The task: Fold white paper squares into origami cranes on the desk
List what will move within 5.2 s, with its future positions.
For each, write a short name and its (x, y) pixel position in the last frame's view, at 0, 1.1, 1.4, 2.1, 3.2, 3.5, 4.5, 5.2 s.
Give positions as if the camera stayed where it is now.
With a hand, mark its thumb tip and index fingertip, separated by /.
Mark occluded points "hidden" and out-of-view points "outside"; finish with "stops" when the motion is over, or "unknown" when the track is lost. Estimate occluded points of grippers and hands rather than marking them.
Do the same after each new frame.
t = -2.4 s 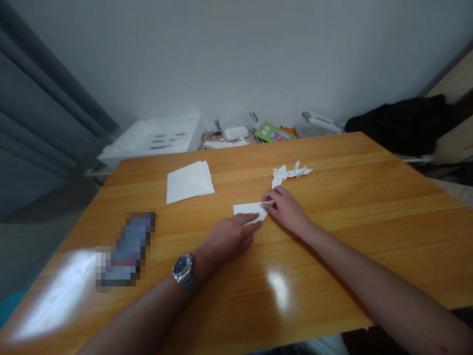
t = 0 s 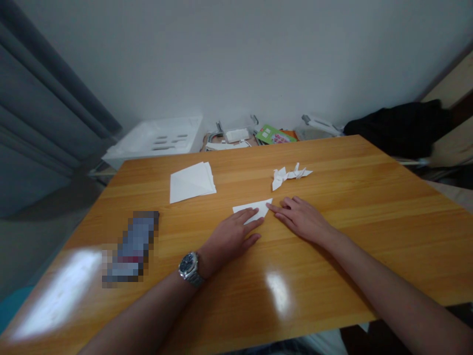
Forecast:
right hand: (277, 216)/(268, 206) (275, 224)/(263, 212) (276, 231)/(262, 216) (281, 208)/(273, 197) (273, 231)/(261, 218) (273, 231)/(261, 218) (279, 211)/(270, 200) (280, 210)/(272, 199)

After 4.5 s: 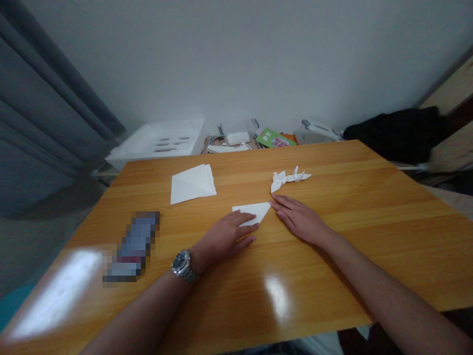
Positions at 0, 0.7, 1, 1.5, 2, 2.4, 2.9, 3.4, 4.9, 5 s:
left hand: (253, 239)/(260, 227) (255, 240)/(259, 228) (254, 238)/(257, 226) (255, 238)/(258, 219) (255, 238)/(256, 223) (254, 233)/(256, 219) (252, 230)/(256, 220) (252, 230)/(254, 221) (245, 214)/(238, 215) (246, 215)/(239, 216)
right hand: (278, 213)/(269, 203) (280, 213)/(271, 202) (280, 213)/(272, 203) (279, 214)/(271, 204) (276, 222)/(268, 217) (274, 223)/(268, 223) (276, 225)/(270, 226) (275, 222)/(271, 226) (271, 214)/(270, 216) (272, 214)/(270, 214)

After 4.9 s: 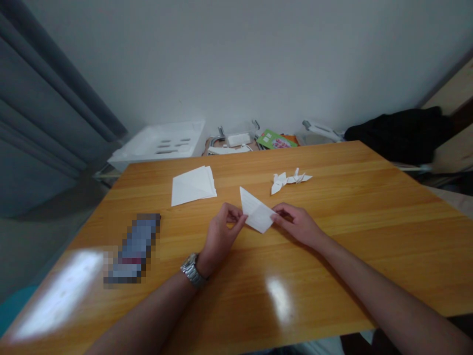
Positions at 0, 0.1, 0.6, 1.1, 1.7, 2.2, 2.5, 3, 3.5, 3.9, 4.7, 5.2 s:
partly folded white paper: (256, 212) (256, 213) (262, 219) (262, 219) (256, 219) (256, 219) (256, 218) (255, 218) (262, 222) stops
left hand: (246, 216)/(239, 216) (247, 217)/(240, 218) (254, 233)/(260, 219) (256, 239)/(259, 221) (253, 233)/(255, 221) (253, 230)/(254, 222) (255, 231)/(254, 222) (256, 232)/(256, 222) (262, 244)/(265, 231) (263, 246)/(267, 233) stops
right hand: (272, 216)/(271, 217) (273, 216)/(270, 216) (276, 217)/(272, 218) (276, 216)/(271, 213) (274, 234)/(267, 227) (274, 233)/(267, 229) (275, 227)/(273, 232) (275, 225)/(273, 228) (275, 218)/(273, 218) (273, 217)/(273, 216) stops

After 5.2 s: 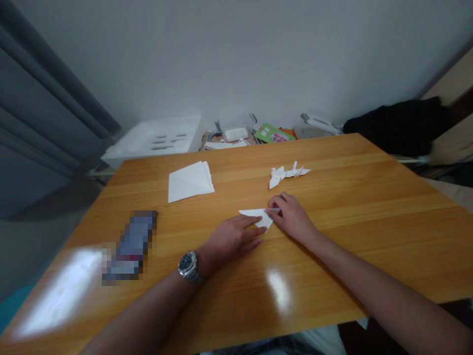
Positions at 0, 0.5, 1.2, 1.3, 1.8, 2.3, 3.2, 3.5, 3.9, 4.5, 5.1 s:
partly folded white paper: (260, 217) (260, 218) (259, 217) (259, 217) (260, 217) (259, 217) (253, 207) stops
left hand: (260, 241)/(266, 231) (260, 242)/(267, 230) (261, 241)/(267, 228) (261, 241)/(267, 228) (260, 239)/(266, 228) (261, 243)/(268, 231) (255, 234)/(260, 220) stops
right hand: (268, 210)/(271, 210) (268, 210)/(271, 210) (268, 209)/(271, 210) (268, 209)/(271, 209) (268, 209)/(271, 209) (267, 209)/(271, 209) (268, 214)/(262, 205) (268, 223)/(260, 215) (269, 224)/(258, 217) (272, 220)/(261, 212) (277, 207)/(269, 199)

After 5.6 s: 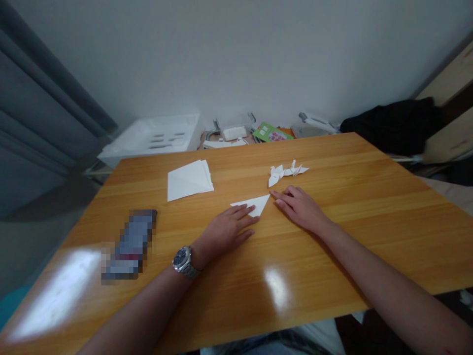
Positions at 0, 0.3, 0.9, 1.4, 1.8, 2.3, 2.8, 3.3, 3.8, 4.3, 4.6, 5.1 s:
left hand: (253, 232)/(259, 220) (253, 232)/(259, 219) (254, 232)/(259, 214) (254, 232)/(258, 211) (255, 232)/(258, 210) (255, 233)/(257, 210) (255, 232)/(257, 210) (254, 235)/(260, 215) (252, 237)/(260, 219) (253, 235)/(258, 214) (252, 236)/(258, 220) (252, 234)/(257, 219)
right hand: (278, 201)/(271, 191) (272, 221)/(261, 209) (271, 227)/(260, 211) (271, 223)/(262, 209) (274, 220)/(264, 207) (274, 220)/(263, 206) (274, 213)/(265, 200) (277, 206)/(269, 194) (276, 207)/(269, 194) (268, 227)/(257, 211) (267, 226)/(256, 210) (274, 206)/(267, 193)

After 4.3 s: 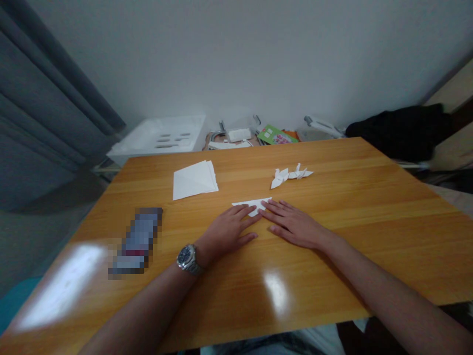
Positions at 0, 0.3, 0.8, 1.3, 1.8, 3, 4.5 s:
partly folded white paper: (254, 206) (255, 206) (254, 207) (255, 207) (255, 207) (251, 202) (253, 217)
left hand: (256, 236)/(262, 215) (255, 237)/(261, 221) (255, 235)/(260, 221) (255, 236)/(260, 223) (254, 235)/(259, 226) (252, 228)/(253, 212) (251, 229)/(253, 213)
right hand: (271, 229)/(260, 212) (271, 228)/(259, 211) (277, 208)/(271, 195) unknown

